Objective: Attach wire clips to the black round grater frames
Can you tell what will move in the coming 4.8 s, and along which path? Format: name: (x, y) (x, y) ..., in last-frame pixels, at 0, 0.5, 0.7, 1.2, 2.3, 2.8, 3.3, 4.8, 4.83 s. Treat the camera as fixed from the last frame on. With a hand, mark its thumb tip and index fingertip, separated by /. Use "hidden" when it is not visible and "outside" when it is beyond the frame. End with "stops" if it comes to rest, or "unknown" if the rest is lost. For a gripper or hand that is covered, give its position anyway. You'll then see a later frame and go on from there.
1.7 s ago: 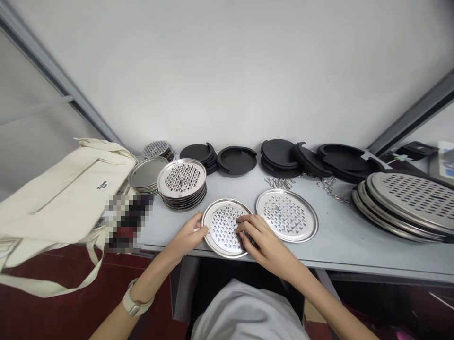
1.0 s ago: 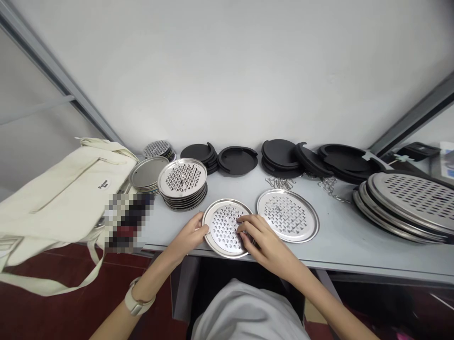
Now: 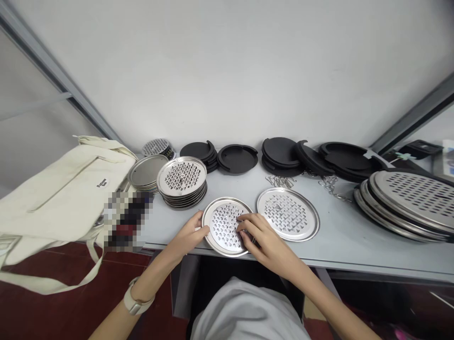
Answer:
left hand: (210, 230)/(212, 223) (210, 229)/(213, 220) (208, 228)/(210, 225) (214, 223)/(213, 225) (210, 226)/(211, 229) (221, 237)/(225, 230) (220, 239)/(229, 228) (207, 234)/(221, 227) (207, 234)/(221, 227)
right hand: (245, 234)/(238, 235) (245, 235)/(239, 236) (246, 235)/(239, 236) (244, 237)/(238, 240) (251, 229)/(241, 218) (255, 226)/(249, 225) (258, 224)/(250, 222) (251, 228)/(244, 227) (251, 228)/(244, 227)

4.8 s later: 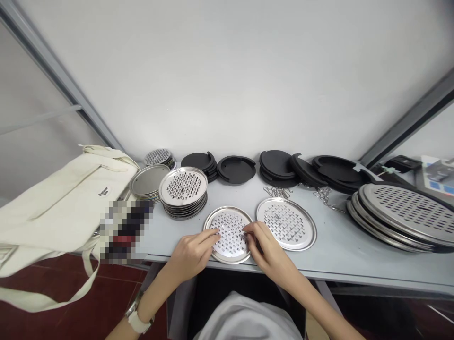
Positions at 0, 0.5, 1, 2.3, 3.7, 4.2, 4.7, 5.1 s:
round perforated steel plate: (229, 234) (229, 235) (231, 235) (227, 235) (239, 241) (239, 236) (238, 244) (235, 242)
round perforated steel lid: (286, 223) (286, 223) (286, 223) (266, 219) (213, 232) (210, 230) (227, 225) (232, 227)
small white object: hidden hidden hidden (197, 253) (175, 254) (174, 254) (190, 245) (201, 239)
left hand: (208, 244)/(221, 237) (196, 223)/(199, 209) (187, 211)/(191, 204) (210, 250)/(216, 239) (190, 225)/(189, 226) (187, 222)/(182, 231) (210, 221)/(208, 211) (213, 227)/(215, 218)
right hand: (251, 238)/(244, 237) (251, 239)/(244, 236) (251, 239)/(243, 237) (300, 203)/(295, 206) (247, 230)/(246, 206) (243, 232)/(242, 212) (255, 216)/(248, 213) (255, 214)/(253, 214)

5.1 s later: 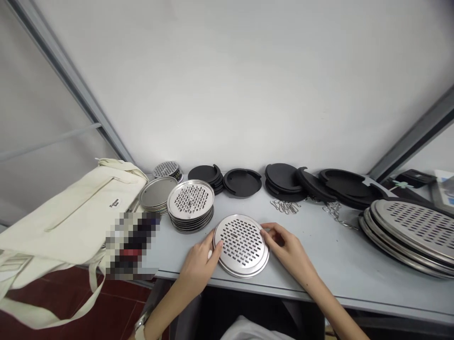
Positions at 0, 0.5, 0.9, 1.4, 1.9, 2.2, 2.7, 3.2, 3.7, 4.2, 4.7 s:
small white object: (209, 255) (205, 255) (205, 256) (204, 255) (203, 254) (204, 255) (205, 256) (204, 255) (203, 253) stops
left hand: (221, 242)/(222, 232) (216, 246)/(215, 225) (217, 249)/(218, 238) (218, 249)/(219, 250) (217, 250)/(220, 249) (218, 250)/(219, 249) (219, 250)/(216, 239) (219, 253)/(217, 240) (218, 249)/(210, 228) (217, 250)/(218, 247) (218, 251)/(219, 240)
right hand: (264, 230)/(261, 229) (262, 232)/(260, 232) (258, 236)/(259, 231) (256, 237)/(249, 230) (245, 254)/(234, 238) (244, 253)/(234, 230) (262, 232)/(262, 224) (258, 236)/(259, 226) (262, 234)/(263, 219) (261, 235)/(261, 221) (258, 238)/(258, 241)

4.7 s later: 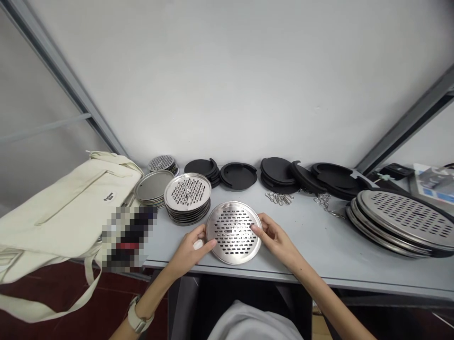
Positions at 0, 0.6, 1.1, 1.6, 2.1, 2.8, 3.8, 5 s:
round perforated steel lid: (233, 232) (241, 254) (246, 244) (247, 233) (245, 225) (241, 228) (269, 225) (283, 221)
black round grater frame: (238, 175) (238, 175) (238, 175) (238, 175) (238, 175) (238, 175) (238, 175) (243, 192)
small white object: (198, 244) (198, 250) (207, 250) (209, 249) (207, 253) hidden (222, 233) hidden
left hand: (215, 240)/(216, 230) (217, 248)/(217, 243) (226, 243)/(229, 240) (226, 230)/(218, 243) (228, 225)/(219, 234) (221, 222)/(218, 234) (228, 214)/(232, 230) (234, 185)/(229, 195)
right hand: (253, 226)/(253, 229) (254, 225)/(253, 233) (262, 216)/(262, 229) (267, 214)/(258, 209) (265, 217)/(263, 203) (262, 219)/(250, 211) (286, 207)/(272, 211) (305, 210)/(289, 209)

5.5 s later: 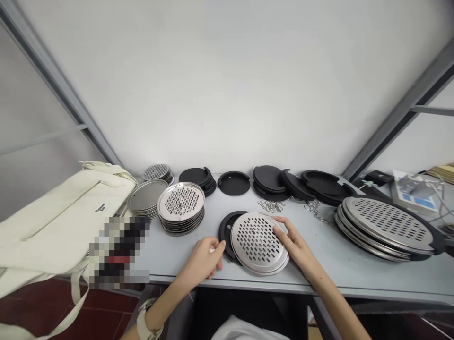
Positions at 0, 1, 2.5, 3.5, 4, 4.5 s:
round perforated steel lid: (259, 242) (255, 246) (248, 244) (243, 240) (242, 234) (242, 233)
left hand: (226, 242)/(220, 257) (224, 227)/(225, 223) (222, 233)/(223, 222) (219, 229)/(222, 228) (223, 235)/(216, 218) (222, 235)/(217, 222)
right hand: (275, 227)/(271, 219) (276, 229)/(276, 224) (261, 276)/(256, 224) (254, 269)/(258, 218) (269, 239)/(264, 224) (280, 218)/(278, 218)

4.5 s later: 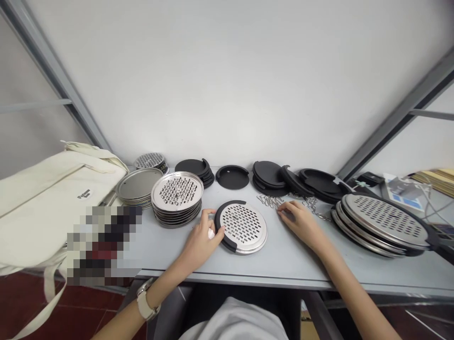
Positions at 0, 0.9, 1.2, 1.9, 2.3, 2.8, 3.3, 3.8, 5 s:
small wire clip: (282, 212) (290, 214) (291, 215) (290, 218) (292, 216) (290, 218) hidden hidden hidden
right hand: (281, 212)/(278, 212) (290, 218)/(287, 214) (292, 218)/(289, 213) (289, 216)/(294, 217) (294, 218)/(289, 213) (295, 220)/(287, 215) (303, 208)/(301, 205) (301, 209)/(301, 207) (304, 204)/(304, 196)

